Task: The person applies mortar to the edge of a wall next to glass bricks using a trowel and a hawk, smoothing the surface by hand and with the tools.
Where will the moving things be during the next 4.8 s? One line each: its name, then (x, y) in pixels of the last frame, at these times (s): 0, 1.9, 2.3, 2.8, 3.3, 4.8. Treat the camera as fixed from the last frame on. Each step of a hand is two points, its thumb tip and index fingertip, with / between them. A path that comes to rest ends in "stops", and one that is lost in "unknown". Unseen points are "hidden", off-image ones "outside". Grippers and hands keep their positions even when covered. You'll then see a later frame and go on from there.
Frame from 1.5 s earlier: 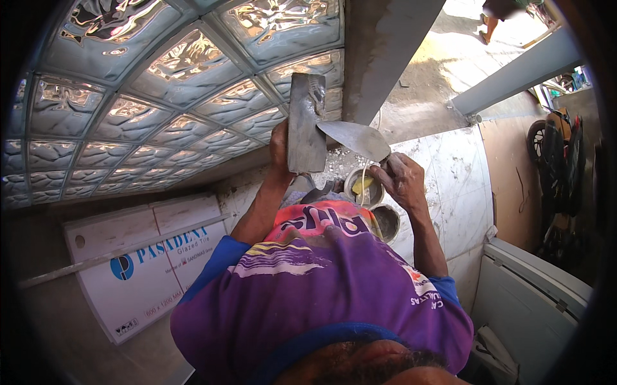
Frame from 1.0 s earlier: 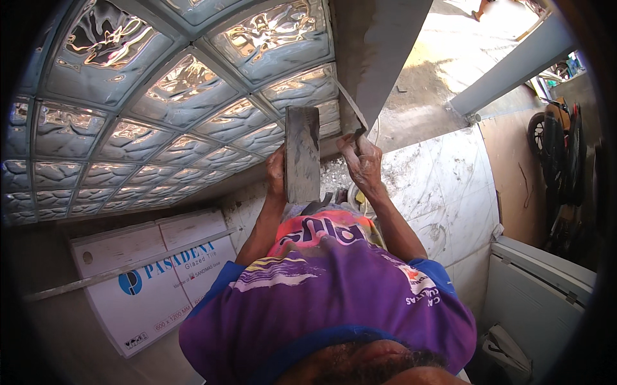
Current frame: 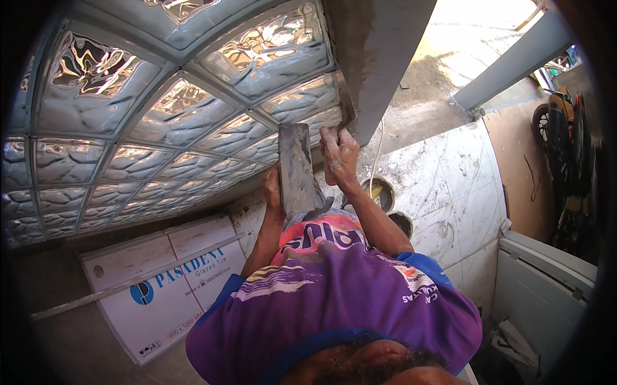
rectangular plastering float: (296, 167) (295, 158) (296, 164) (300, 169) (298, 172) (314, 175)
pointed trowel with wooden handle: (346, 104) (354, 112) (383, 79) (393, 30) (389, 66) (360, 149)
left hand: (273, 167)/(295, 161) (282, 156)/(292, 150) (286, 163)/(297, 155) (284, 171)/(296, 159) (281, 172)/(300, 167) (298, 171)/(310, 164)
right hand: (323, 132)/(329, 143) (335, 144)/(341, 158) (399, 111)/(414, 111) (421, 68)/(438, 68) (413, 113)/(423, 112) (373, 178)/(384, 178)

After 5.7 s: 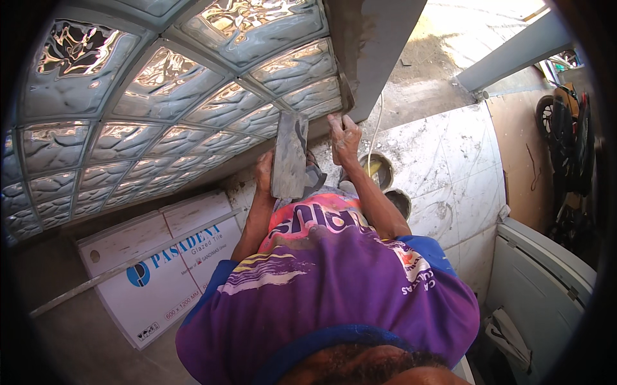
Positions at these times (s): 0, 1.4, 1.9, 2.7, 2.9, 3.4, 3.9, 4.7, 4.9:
rectangular plastering float: (290, 154) (293, 154) (298, 142) (297, 133) (296, 141) (294, 144) (322, 98) (333, 76) (334, 76)
pointed trowel with wooden handle: (347, 98) (350, 103) (326, 143) (366, 121) (327, 136) (361, 126) (387, 138) (392, 150) (393, 152)
left hand: (270, 149)/(291, 145) (274, 150)/(291, 147) (288, 136)/(305, 133) (279, 128)/(301, 122) (281, 135)/(307, 130) (270, 140)/(294, 135) (313, 111)/(307, 89) (325, 85)/(321, 65) (326, 85)/(323, 66)
right hand: (331, 118)/(341, 130) (337, 128)/(344, 141) (366, 160)/(363, 173) (364, 155)/(370, 147) (337, 161)/(342, 151) (357, 156)/(365, 161) (376, 161)/(381, 166) (382, 168)/(385, 174) (381, 169)/(384, 175)

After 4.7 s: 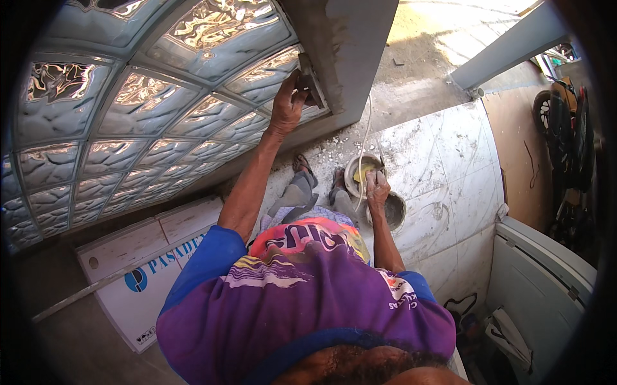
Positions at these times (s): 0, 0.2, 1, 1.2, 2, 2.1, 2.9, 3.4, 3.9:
rectangular plastering float: (312, 82) (314, 82) (316, 81) (319, 92) (301, 54) (300, 55) (273, 17) (300, 55) (284, 14)
pointed trowel with wooden handle: (380, 154) (381, 156) (387, 161) (386, 161) (384, 157) (384, 159) (390, 162) (387, 166) (395, 155)
left hand: (305, 92)/(299, 72) (307, 92)/(302, 72) (312, 91)/(304, 68) (315, 102)/(310, 82) (296, 70)/(287, 42) (297, 72)/(289, 44) (267, 45)/(249, 6) (293, 73)/(287, 42) (274, 40)/outside
right hand: (369, 173)/(373, 179) (369, 174)/(373, 179) (380, 180)/(383, 187) (377, 182)/(381, 188) (376, 178)/(379, 184) (375, 180)/(379, 187) (381, 181)/(384, 188) (379, 186)/(383, 192) (387, 176)/(389, 183)

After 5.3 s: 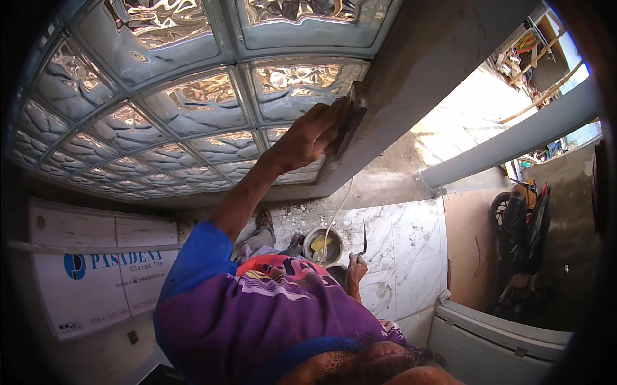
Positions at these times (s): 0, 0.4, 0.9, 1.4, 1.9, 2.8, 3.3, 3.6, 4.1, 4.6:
rectangular plastering float: (350, 119) (334, 140) (342, 119) (319, 165) (322, 143) (325, 147) (302, 172) (295, 182) (285, 188) (275, 195)
pointed trowel with wooden handle: (365, 240) (362, 238) (360, 245) (365, 255) (337, 222) (343, 202) (354, 197) (368, 165) (358, 150) (363, 143)
left hand: (337, 131)/(346, 98) (324, 152)/(333, 124) (327, 128)/(339, 102) (310, 175)/(315, 152) (313, 148)/(319, 125) (320, 153)/(325, 134) (295, 179)/(296, 159) (287, 188)/(288, 169) (277, 193)/(276, 176) (268, 198)/(269, 183)
right hand: (353, 254)/(353, 262) (350, 253)/(351, 262) (345, 258)/(346, 265) (343, 264)/(338, 271) (319, 233)/(315, 232) (328, 216)/(325, 215) (339, 213)/(339, 209) (362, 188)/(366, 184) (364, 170)/(370, 174) (368, 165)/(373, 169)

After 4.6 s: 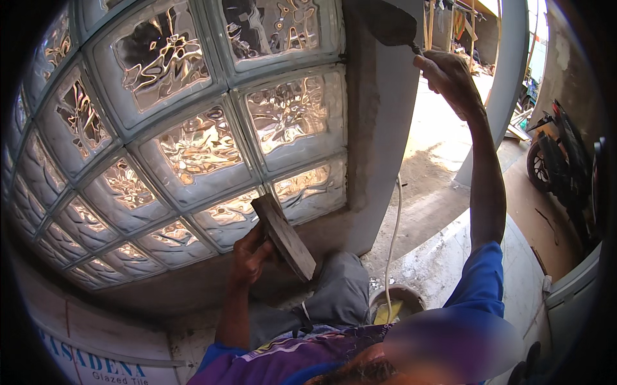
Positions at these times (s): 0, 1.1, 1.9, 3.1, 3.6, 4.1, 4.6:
rectangular plastering float: (284, 237) (273, 255) (280, 271) (309, 274) stops
pointed trowel with wooden handle: (391, 25) (456, 329) (424, 352) (484, 173) (404, 31) (388, 26) (386, 20)
left hand: (270, 243)/(267, 219) (261, 256)/(266, 240) (262, 270)/(278, 255) (289, 276)/(303, 257) (287, 277)/(296, 260) (292, 272)/(301, 259) (287, 276)/(296, 263)
right hand: (420, 55)/(430, 76) (464, 356)/(471, 354) (431, 360)/(433, 361) (489, 203)/(494, 194) (444, 66)/(453, 69) (432, 47)/(437, 50) (434, 41)/(433, 40)

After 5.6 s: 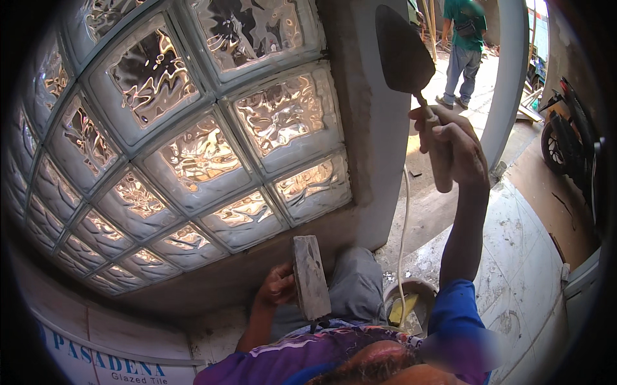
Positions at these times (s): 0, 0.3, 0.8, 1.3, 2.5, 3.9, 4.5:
rectangular plastering float: (311, 276) (305, 283) (301, 284) (302, 286) (300, 289) (304, 292) (304, 292)
pointed trowel with wooden handle: (406, 58) (351, 78) (340, 62) (343, 88) (338, 49) (355, 98) (378, 20)
left hand: (291, 279)/(304, 264) (285, 285)/(297, 269) (281, 288)/(292, 271) (282, 290)/(295, 273) (282, 292)/(293, 275) (284, 293)/(295, 277) (287, 295)/(296, 278)
right hand: (438, 120)/(420, 121) (330, 144)/(332, 143) (313, 114)/(317, 119) (319, 139)/(325, 145) (309, 92)/(316, 104) (340, 153)/(345, 154) (411, 53)/(426, 58)

